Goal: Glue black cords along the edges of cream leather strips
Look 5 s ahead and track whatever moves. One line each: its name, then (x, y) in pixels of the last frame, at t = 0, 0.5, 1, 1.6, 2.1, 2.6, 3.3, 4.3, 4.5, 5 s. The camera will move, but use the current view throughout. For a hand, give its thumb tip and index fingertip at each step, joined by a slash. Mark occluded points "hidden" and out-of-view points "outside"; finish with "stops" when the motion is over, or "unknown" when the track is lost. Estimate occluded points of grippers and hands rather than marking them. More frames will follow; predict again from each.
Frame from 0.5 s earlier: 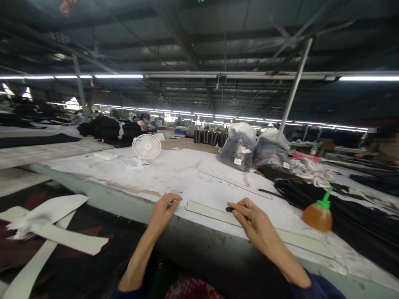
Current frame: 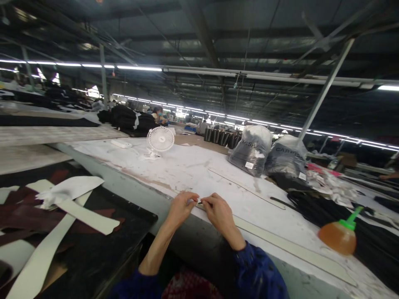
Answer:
black cord: (200, 204) (199, 206) (197, 205) (197, 204) (198, 205) (212, 210) (212, 211) (237, 223) (238, 223) (258, 230)
left hand: (194, 202)/(199, 198) (194, 202)/(199, 198) (193, 201)/(197, 196) (190, 201)/(197, 199) (191, 204)/(200, 201) (191, 206)/(204, 203) (188, 201)/(200, 196) (208, 214)/(224, 217) (217, 212)/(229, 214) (238, 224)/(254, 226)
right hand: (204, 201)/(200, 201) (203, 205)/(199, 204) (202, 204)/(197, 204) (202, 204)/(198, 204) (202, 204)/(198, 204) (226, 212)/(218, 211) (226, 215)/(216, 215) (256, 230)/(244, 227) (255, 229)/(243, 227) (285, 238)/(272, 233)

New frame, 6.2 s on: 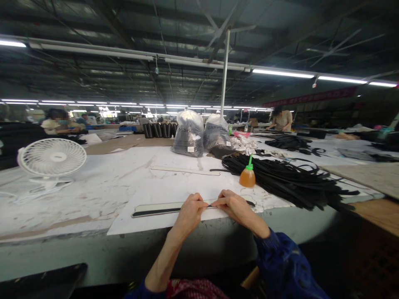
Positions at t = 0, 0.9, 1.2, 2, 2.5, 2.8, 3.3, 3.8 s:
black cord: (206, 207) (215, 204) (191, 208) (189, 208) (190, 208) (189, 207) (189, 208) (197, 208)
cream leather strip: (181, 206) (181, 206) (181, 206) (181, 206) (181, 206) (181, 206) (187, 205) (196, 205)
left hand: (204, 205)/(211, 208) (210, 203)/(222, 200) (213, 205)/(224, 203) (212, 206)/(225, 205) (212, 206)/(225, 206) (210, 206)/(224, 206) (212, 207)/(225, 205) (156, 209)/(155, 203)
right hand: (217, 205)/(212, 207) (247, 197)/(245, 199) (252, 199)/(249, 200) (253, 200)/(250, 200) (253, 201)/(251, 198) (259, 189)/(260, 192) (231, 197)/(229, 198) (231, 185)/(230, 186)

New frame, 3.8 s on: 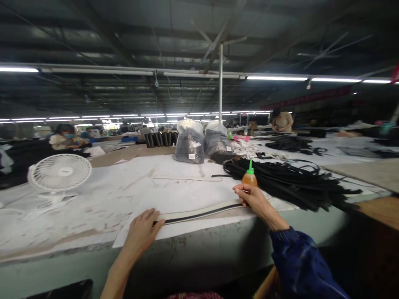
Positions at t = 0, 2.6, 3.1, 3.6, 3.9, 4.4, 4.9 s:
cream leather strip with brown back: hidden hidden hidden (98, 170) (165, 158) (183, 189) (181, 182)
cream leather strip with brown back: hidden hidden hidden (114, 194) (157, 196) (186, 198) (191, 200)
cream leather strip with brown back: hidden hidden hidden hidden hidden (95, 205) (130, 208)

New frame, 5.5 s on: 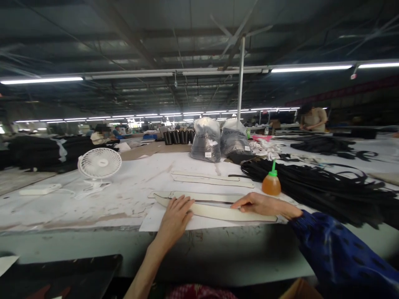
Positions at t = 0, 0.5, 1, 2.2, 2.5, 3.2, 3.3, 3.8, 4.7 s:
cream leather strip with brown back: (209, 198) (209, 196) (204, 195) (204, 195) (202, 192) (199, 192) (199, 192) (202, 190) (201, 189)
cream leather strip with brown back: (213, 212) (214, 207) (207, 206) (207, 203) (205, 200) (201, 201) (201, 200) (204, 198) (203, 197)
cream leather strip with brown back: hidden hidden (213, 216) (210, 213) (209, 206) (203, 209) (203, 209) (205, 206) (204, 205)
left hand: (192, 211)/(196, 201) (185, 201)/(186, 197) (175, 207)/(181, 203) (176, 208)/(178, 205) (178, 198)/(180, 195) (155, 200)/(159, 199) (158, 201)/(162, 196) (168, 199)/(171, 197) (160, 214)/(161, 212)
right hand: (240, 208)/(232, 207) (248, 196)/(246, 197) (234, 205)/(232, 204) (243, 199)/(241, 200) (239, 190)/(236, 186) (222, 195)/(220, 198) (222, 196)/(219, 196) (230, 195)/(227, 192) (244, 200)/(243, 201)

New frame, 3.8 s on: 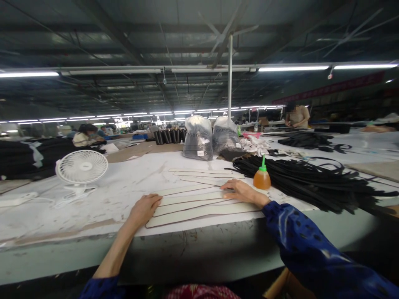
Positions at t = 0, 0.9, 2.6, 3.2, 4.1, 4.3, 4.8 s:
cream leather strip with brown back: (206, 180) (206, 180) (201, 181) (196, 168) (199, 174) (200, 176) (204, 175)
left hand: (160, 200)/(163, 198) (151, 217)/(153, 215) (163, 206)/(165, 199) stops
right hand: (223, 193)/(220, 189) (236, 196)/(235, 197) (215, 185)/(213, 185) (211, 161)/(209, 163) unknown

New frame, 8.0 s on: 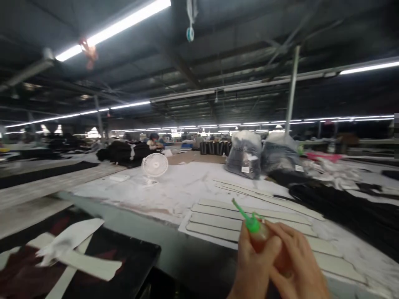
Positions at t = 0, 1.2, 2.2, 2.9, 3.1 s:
glue bottle with green nozzle: (264, 241) (266, 211) (238, 208) (223, 204) (218, 206)
right hand: (264, 254)/(270, 227) (270, 209)/(267, 201) (244, 205)/(240, 202) (222, 203)/(226, 195) (216, 206)/(224, 195)

